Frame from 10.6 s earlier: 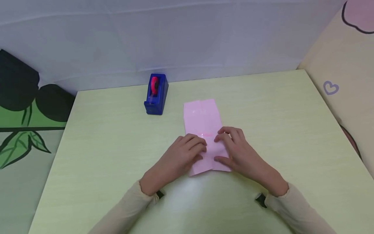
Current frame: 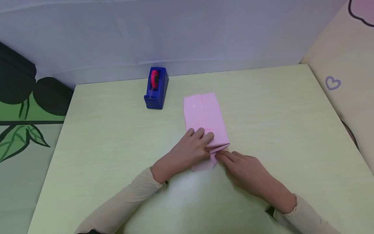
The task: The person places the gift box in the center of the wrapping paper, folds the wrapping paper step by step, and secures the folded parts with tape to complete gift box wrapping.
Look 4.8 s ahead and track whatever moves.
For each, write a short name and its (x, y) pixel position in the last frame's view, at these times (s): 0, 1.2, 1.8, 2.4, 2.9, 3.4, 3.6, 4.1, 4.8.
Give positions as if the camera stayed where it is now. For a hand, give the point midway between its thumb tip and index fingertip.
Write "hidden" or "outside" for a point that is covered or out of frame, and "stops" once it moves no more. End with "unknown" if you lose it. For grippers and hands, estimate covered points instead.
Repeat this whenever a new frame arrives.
left hand: (200, 152) (201, 147) (203, 148) (202, 147) (200, 145) (201, 145) (202, 149) (197, 144) (182, 150)
right hand: (215, 160) (227, 146) (220, 138) (216, 138) (221, 146) (214, 140) (213, 138) (211, 141) (208, 143)

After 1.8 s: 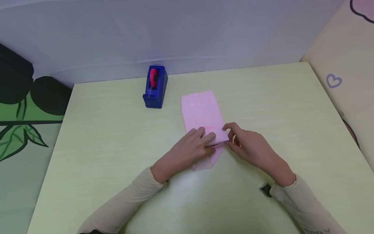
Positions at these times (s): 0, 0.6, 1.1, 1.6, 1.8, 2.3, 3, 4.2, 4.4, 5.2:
left hand: (203, 147) (202, 146) (200, 145) (201, 144) (202, 148) (197, 143) (182, 150) (195, 142) (193, 140) (197, 138)
right hand: (220, 137) (215, 137) (221, 145) (214, 140) (213, 138) (211, 140) (208, 142) stops

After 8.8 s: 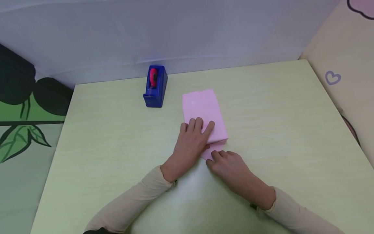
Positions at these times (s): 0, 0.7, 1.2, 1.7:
right hand: (213, 164) (211, 159) (207, 153) (203, 149)

